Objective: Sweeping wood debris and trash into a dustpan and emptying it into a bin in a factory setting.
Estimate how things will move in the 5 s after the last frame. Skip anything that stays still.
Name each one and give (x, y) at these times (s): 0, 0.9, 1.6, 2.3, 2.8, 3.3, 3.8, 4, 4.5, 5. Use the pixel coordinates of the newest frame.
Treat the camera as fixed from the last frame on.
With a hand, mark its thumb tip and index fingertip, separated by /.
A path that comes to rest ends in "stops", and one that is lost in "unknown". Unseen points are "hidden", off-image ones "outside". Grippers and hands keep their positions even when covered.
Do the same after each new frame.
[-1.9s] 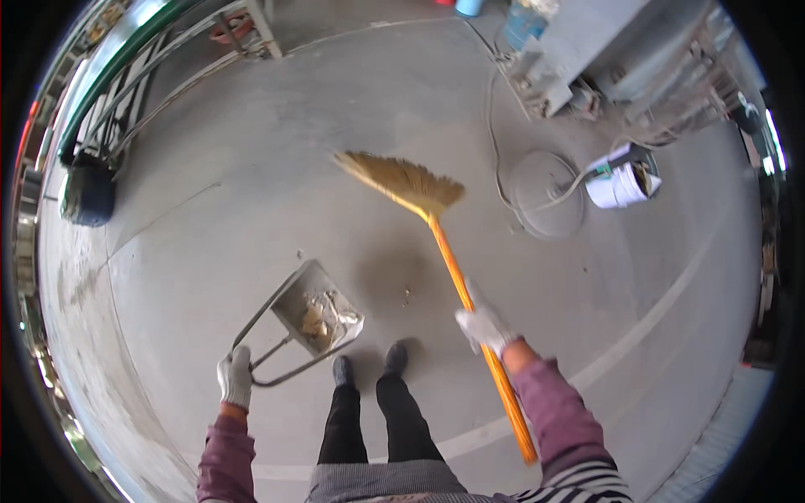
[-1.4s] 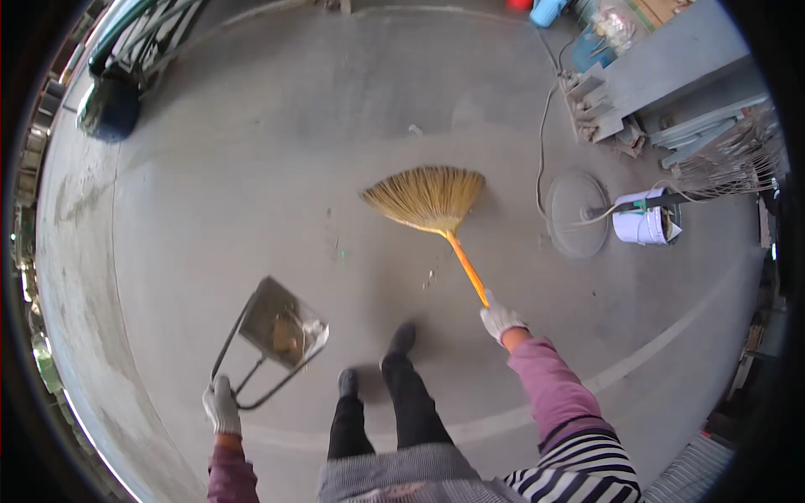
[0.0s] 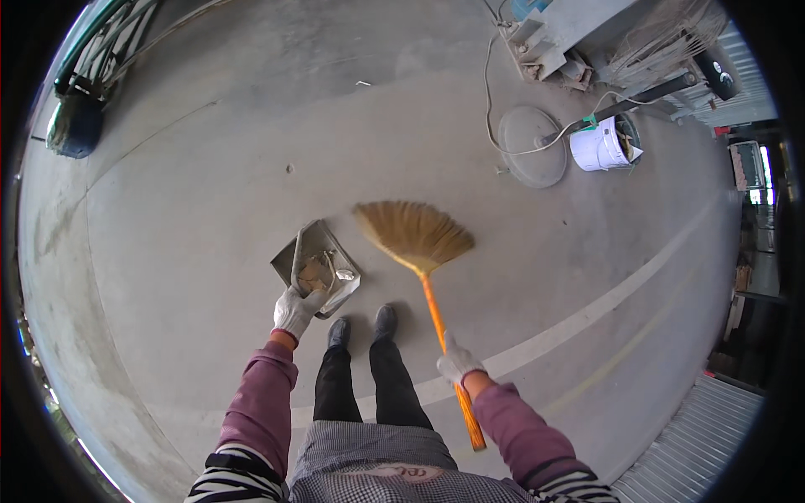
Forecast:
straw broom with orange handle: (425, 278) (403, 345) (584, 427) (636, 371) (649, 343) (647, 338) (673, 322) (677, 314) (681, 318) (650, 313)
gray metal long-handled dustpan: (317, 268) (318, 289) (579, 307) (730, 215) (702, 143) (669, 139) (671, 127) (678, 134) (704, 154) (686, 273)
left hand: (324, 292)/(311, 290) (310, 309)/(308, 297) (601, 291)/(598, 278) (722, 250)/(715, 237) (681, 213)/(679, 205) (636, 197)/(632, 192) (643, 205)/(639, 201) (653, 200)/(649, 196) (682, 223)/(678, 218) (700, 253)/(689, 250)
right hand: (452, 356)/(455, 329) (419, 459)/(431, 424) (551, 457)/(543, 462) (633, 390)/(629, 392) (647, 384)/(643, 385) (641, 389)/(637, 387) (665, 374)/(662, 374) (671, 365)/(666, 365) (670, 369)/(669, 374) (645, 362)/(643, 363)

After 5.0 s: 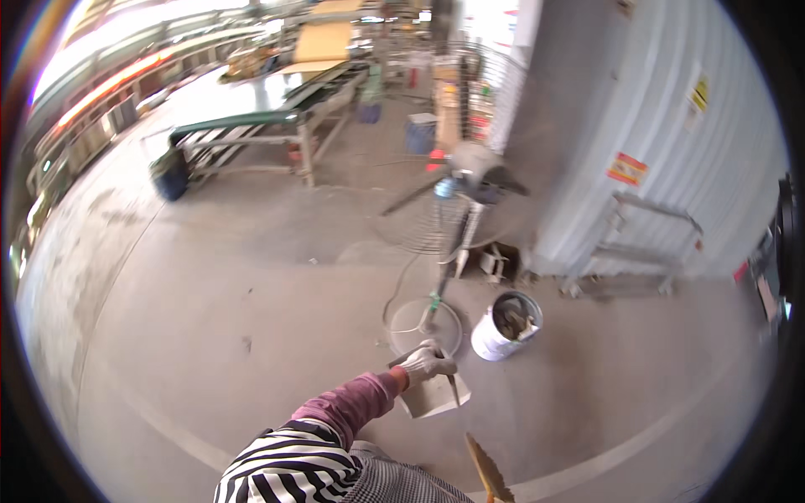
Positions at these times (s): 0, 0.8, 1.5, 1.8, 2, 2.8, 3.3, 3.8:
straw broom with orange handle: (489, 478) (322, 277) (249, 304) (237, 299) (242, 314) (284, 207) (346, 165) (372, 132)
gray metal long-handled dustpan: (433, 387) (185, 373) (203, 371) (212, 383) (216, 383) (201, 282) (272, 173) (332, 120)
left hand: (452, 366)/(444, 367) (185, 383)/(188, 391) (205, 380)/(208, 391) (222, 392)/(225, 402) (224, 392)/(228, 401) (183, 283)/(183, 287) (254, 171)/(255, 174) (317, 113)/(316, 115)
right hand: outside (340, 317)/(344, 319) (275, 317)/(281, 310) (268, 301)/(274, 298) (268, 331)/(270, 325) (283, 218)/(287, 218) (348, 180)/(351, 182) (375, 139)/(376, 138)

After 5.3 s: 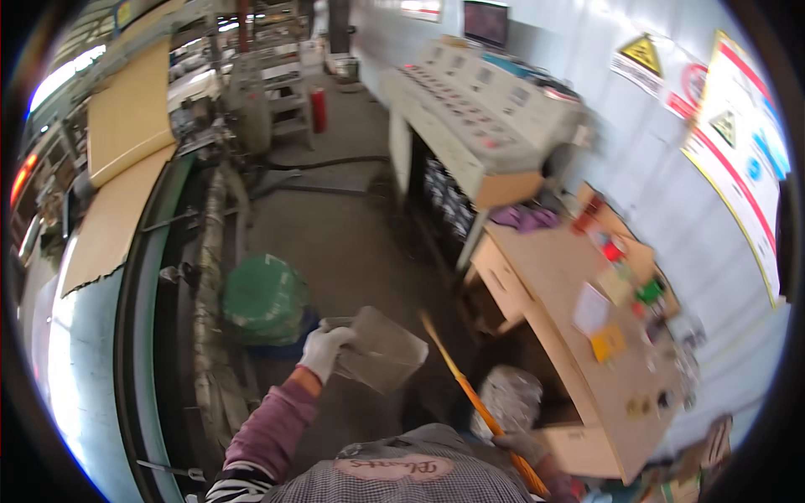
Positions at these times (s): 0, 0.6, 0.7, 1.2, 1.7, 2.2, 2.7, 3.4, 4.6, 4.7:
straw broom with orange handle: (463, 381) (366, 217) (356, 200) (294, 185) (252, 223) (280, 178) (318, 144) (321, 116) (345, 141) (347, 153)
gray metal long-handled dustpan: (379, 351) (319, 232) (309, 224) (275, 208) (276, 201) (279, 210) (266, 209) (272, 209) (278, 222) (278, 222)
left hand: (346, 332)/(345, 332) (294, 193)/(294, 199) (287, 193)/(287, 199) (263, 169)/(261, 172) (268, 158)/(269, 158) (261, 176)/(261, 176) (251, 175)/(249, 177) (258, 179)/(257, 182) (322, 195)/(318, 195) (324, 199)/(320, 197)
right hand: (490, 438)/(488, 442) (404, 245)/(407, 247) (392, 223)/(394, 224) (337, 166)/(335, 170) (280, 206)/(284, 211) (319, 152)/(318, 158) (338, 127)/(344, 129) (345, 118)/(347, 119) (357, 148)/(361, 151) (360, 156)/(364, 159)

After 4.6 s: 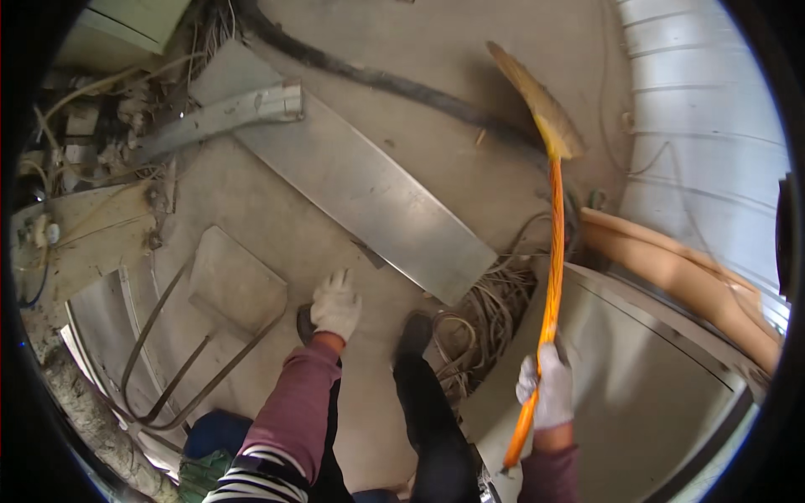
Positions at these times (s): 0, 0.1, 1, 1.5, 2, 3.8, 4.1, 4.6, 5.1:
straw broom with orange handle: (556, 170) (523, 186) (521, 182) (611, 236) (612, 79) (702, 76) (715, 62) (666, 21) outside
gray metal long-handled dustpan: (230, 290) (230, 290) (230, 290) (221, 306) (253, 201) outside hidden hidden hidden
small dark flat scrap: (371, 255) (371, 255) (270, 306) (198, 342) (255, 304) hidden outside hidden hidden
left hand: (354, 296)/(344, 271) (359, 277)/(355, 255) (223, 317)/(215, 318) (165, 357)/(173, 361) unknown
right hand: (546, 343)/(548, 327) (524, 354)/(528, 339) (512, 345)/(515, 357) (554, 442)/(559, 454) (613, 240)/(597, 239) (699, 53)/(694, 57) (715, 25)/(709, 32) outside unknown

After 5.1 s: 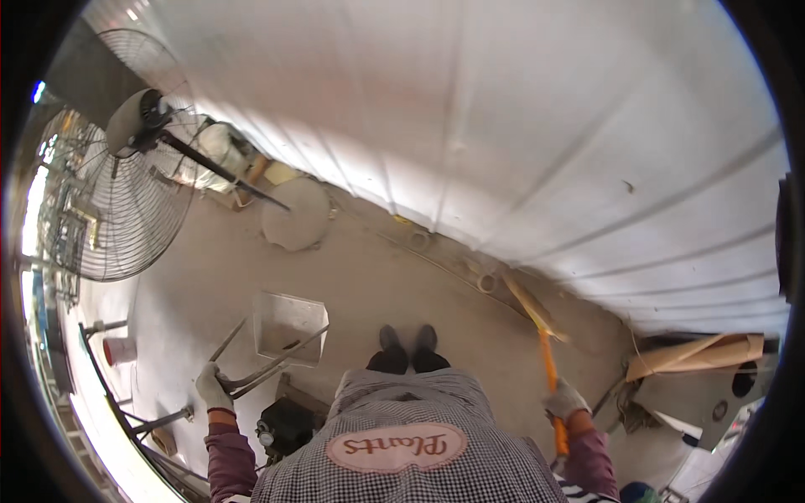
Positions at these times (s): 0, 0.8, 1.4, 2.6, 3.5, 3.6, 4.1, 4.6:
straw broom with orange handle: (543, 334) (312, 245) (365, 249) (395, 278) (357, 258) (356, 260) (367, 280) (347, 275)
gray metal long-handled dustpan: (287, 332) (254, 324) (248, 313) (290, 292) (272, 297) stops
small dark flat scrap: (291, 345) (260, 342) (254, 333) (292, 308) hidden hidden hidden (279, 301)
left hand: (209, 364)/(212, 371) (197, 365)/(198, 370) (189, 345)/(191, 352) (254, 296)/(259, 301) (157, 132)/(166, 142) (152, 128)/(161, 138) (159, 128)/(156, 138) (248, 290)/(241, 289)
right hand: (546, 401)/(553, 389) (359, 284)/(362, 279) (395, 310)/(397, 310) (434, 384)/(436, 371) (410, 336)/(419, 323) (409, 336)/(418, 323) (411, 351)/(420, 339) (394, 374)/(411, 362)

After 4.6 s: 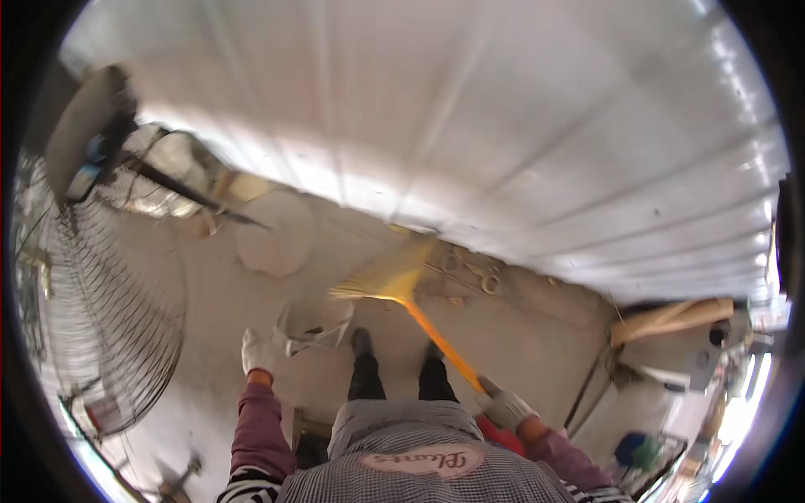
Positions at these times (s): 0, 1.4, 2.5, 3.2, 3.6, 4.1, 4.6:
straw broom with orange handle: (409, 303) (588, 352) (551, 314) (510, 318) (558, 361) (535, 371) (527, 379)
gray metal long-handled dustpan: (314, 323) (455, 283) (460, 262) (450, 260) (405, 260) (417, 256) (417, 256)
small dark flat scrap: (313, 331) (445, 290) hidden hidden hidden hidden hidden
left hand: (276, 324)/(263, 322) (445, 301)/(430, 301) (465, 276)/(451, 272) (449, 274)/(431, 270) (393, 271)/(377, 265) (468, 282)/(473, 270) (478, 268)/(475, 267)
right hand: (482, 396)/(487, 380) (557, 403)/(560, 398) (557, 414)/(561, 400) (537, 414)/(536, 396) (524, 432)/(539, 424) (496, 427)/(495, 430) (483, 439)/(474, 443)

